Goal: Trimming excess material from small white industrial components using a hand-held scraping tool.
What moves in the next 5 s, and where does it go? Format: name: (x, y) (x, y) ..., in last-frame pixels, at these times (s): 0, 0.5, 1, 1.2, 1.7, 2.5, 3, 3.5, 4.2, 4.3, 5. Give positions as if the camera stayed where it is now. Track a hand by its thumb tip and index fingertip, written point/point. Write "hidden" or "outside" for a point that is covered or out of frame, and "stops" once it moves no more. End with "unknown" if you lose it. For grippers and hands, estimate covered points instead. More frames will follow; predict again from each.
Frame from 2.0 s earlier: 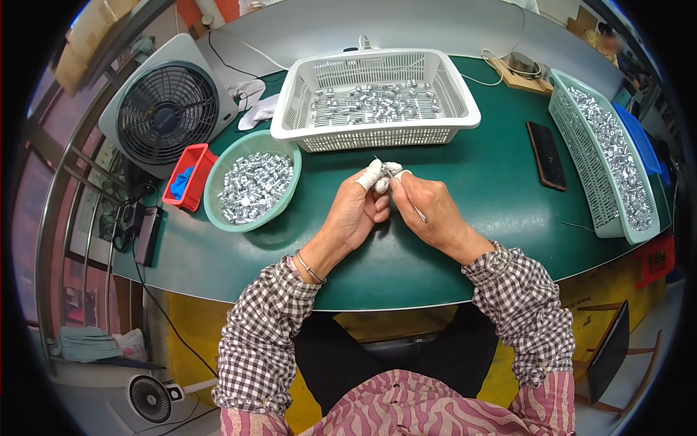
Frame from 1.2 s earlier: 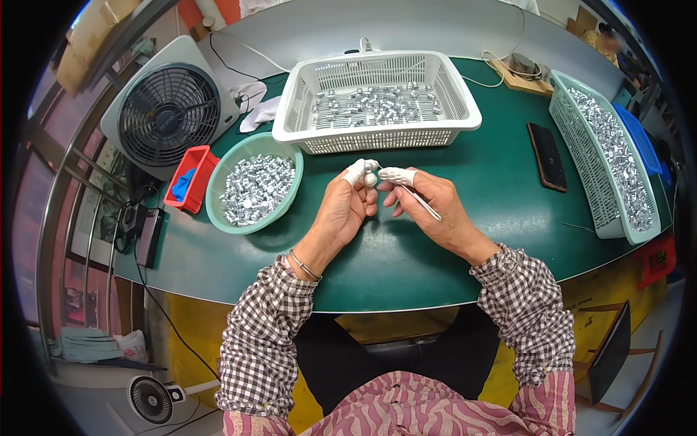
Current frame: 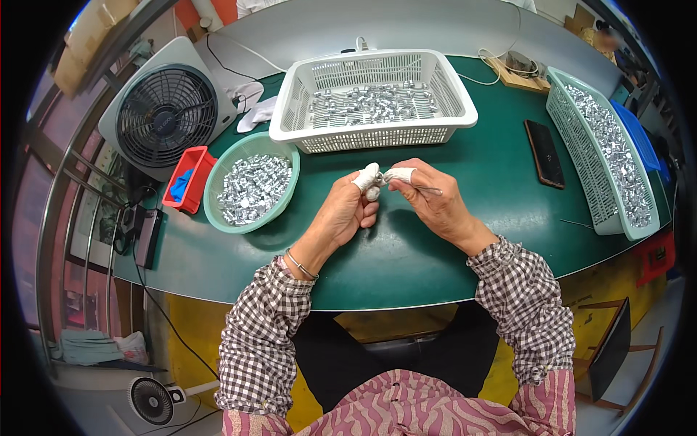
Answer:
thin metal scraping tool: (412, 185) (416, 175) (423, 168) (422, 170) (421, 169) (418, 173) (431, 165) (427, 180) (417, 185) (417, 184) (413, 193)
small silvery component: hidden hidden hidden hidden hidden hidden (369, 152) (381, 160) (382, 165) stops
left hand: (374, 167)/(380, 183) (376, 173)/(382, 186) (361, 175)/(352, 169) (359, 182)/(350, 175) (347, 121)/(341, 110) (266, 198)/(263, 192) (362, 148)/(374, 145) (371, 161)/(384, 155) (375, 163)/(384, 154) (375, 163)/(385, 154) (368, 158)/(388, 164)
right hand: (397, 184)/(392, 179) (398, 178)/(394, 180) (407, 168)/(403, 169) (404, 171)/(401, 172) (405, 170)/(404, 171) (404, 174)/(403, 173) (413, 163)/(413, 160) (409, 174)/(406, 165) (401, 181)/(397, 171) (401, 181)/(397, 170) (401, 186)/(404, 188)

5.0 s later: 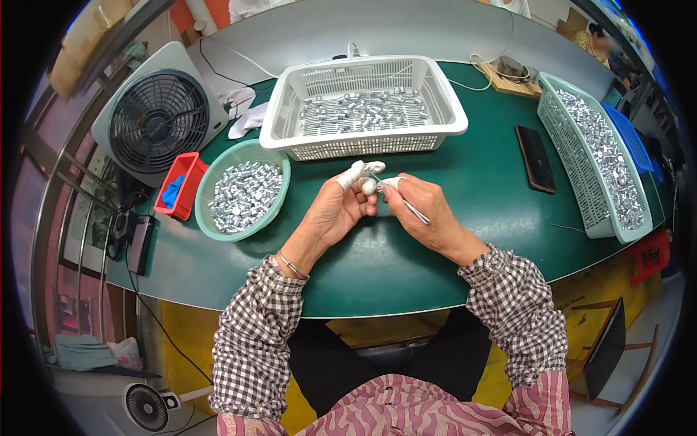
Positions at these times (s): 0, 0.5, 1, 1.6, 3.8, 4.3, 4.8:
thin metal scraping tool: (402, 201) (383, 207) (385, 206) (384, 208) (383, 207) (384, 207) hidden
right hand: (389, 193)/(393, 196) (379, 208)/(390, 207) (376, 209)/(388, 207) (376, 206)/(386, 205) stops

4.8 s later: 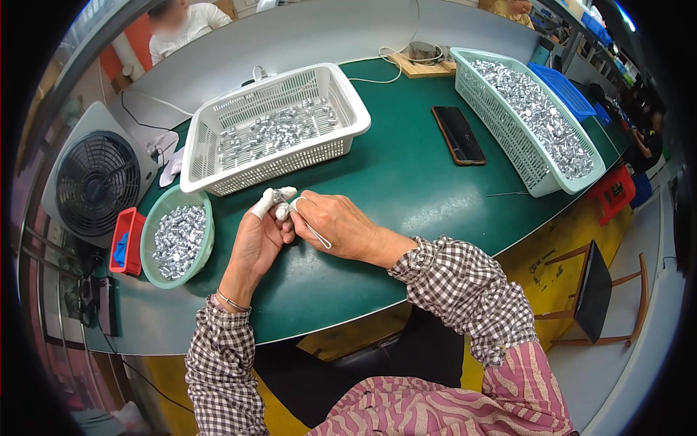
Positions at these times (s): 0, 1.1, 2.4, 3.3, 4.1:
thin metal scraping tool: hidden (308, 218) (299, 233) (297, 233) (285, 224)

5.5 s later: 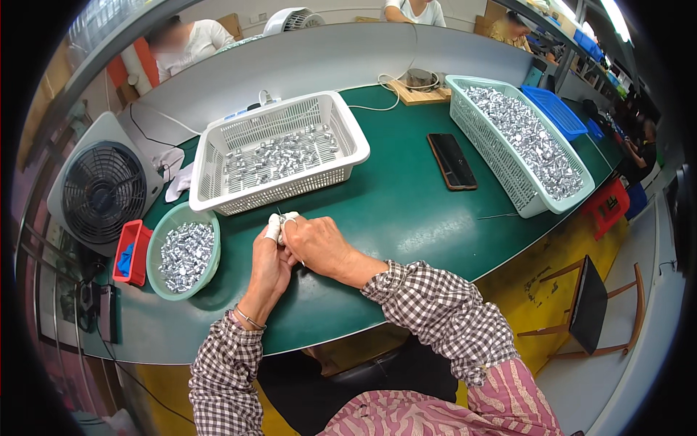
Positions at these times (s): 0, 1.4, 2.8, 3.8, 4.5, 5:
thin metal scraping tool: (291, 239) (292, 237) (295, 237) (299, 234) (303, 241) (311, 215)
small silvery component: (282, 220) (282, 219) (277, 217) (281, 219) (268, 215) (272, 213)
left hand: (272, 217)/(293, 220) (272, 214)/(294, 217) (268, 213)/(289, 216) (268, 212)/(289, 221) (259, 211)/(275, 209) (264, 211)/(279, 208)
right hand: (291, 243)/(295, 239) (286, 236)/(299, 238) (285, 231)/(298, 234) (288, 229)/(300, 233) (290, 235)/(290, 228) (295, 217)/(289, 213)

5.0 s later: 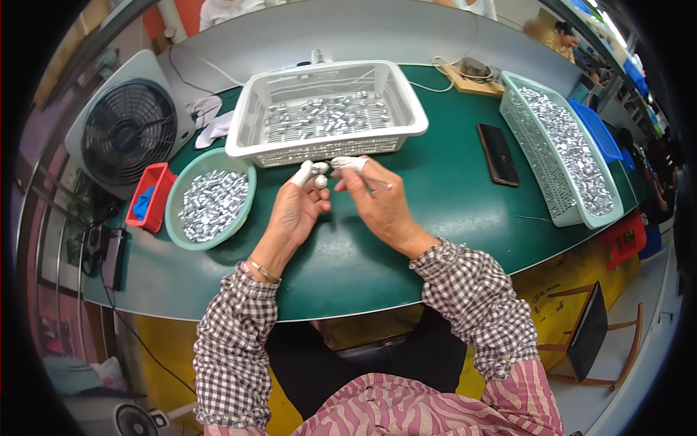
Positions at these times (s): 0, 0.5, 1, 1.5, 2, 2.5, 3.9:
thin metal scraping tool: (363, 178) (363, 178) (344, 187) (348, 182) (358, 171) stops
small silvery component: (316, 171) (325, 170) (324, 174) (326, 175) (329, 176) (329, 177) hidden
left hand: (308, 168)/(323, 167) (315, 168)/(330, 166) (316, 170)/(330, 170) (318, 171)/(331, 174) (320, 173)/(331, 177) (321, 173)/(331, 177) (315, 179)/(305, 177)
right hand: (346, 177)/(339, 172) (348, 176)/(343, 175) (338, 184)/(335, 177) (339, 180)/(338, 177) (342, 174)/(340, 174) (343, 172)/(342, 174) (358, 159)/(355, 168)

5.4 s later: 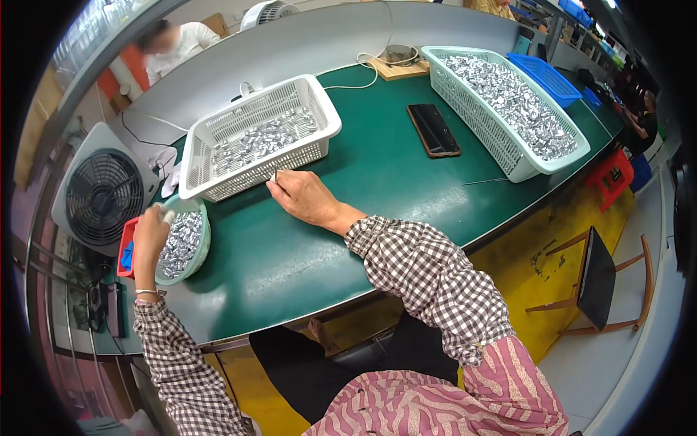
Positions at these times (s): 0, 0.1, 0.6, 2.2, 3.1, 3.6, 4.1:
thin metal scraping tool: (276, 178) (274, 178) (274, 180) (302, 191) (302, 208) (302, 209) (288, 212)
left hand: (171, 215)/(165, 211) (175, 244)/(167, 238) (185, 246)/(178, 237) (253, 198)/(265, 195) (257, 200)/(269, 192) (259, 199)/(270, 193) (251, 195)/(270, 196)
right hand: (269, 186)/(282, 190) (268, 189)/(280, 192) (269, 190)/(281, 193) (288, 187)/(281, 180) (291, 203)/(284, 201) (290, 202)/(283, 200) (281, 213)/(287, 211)

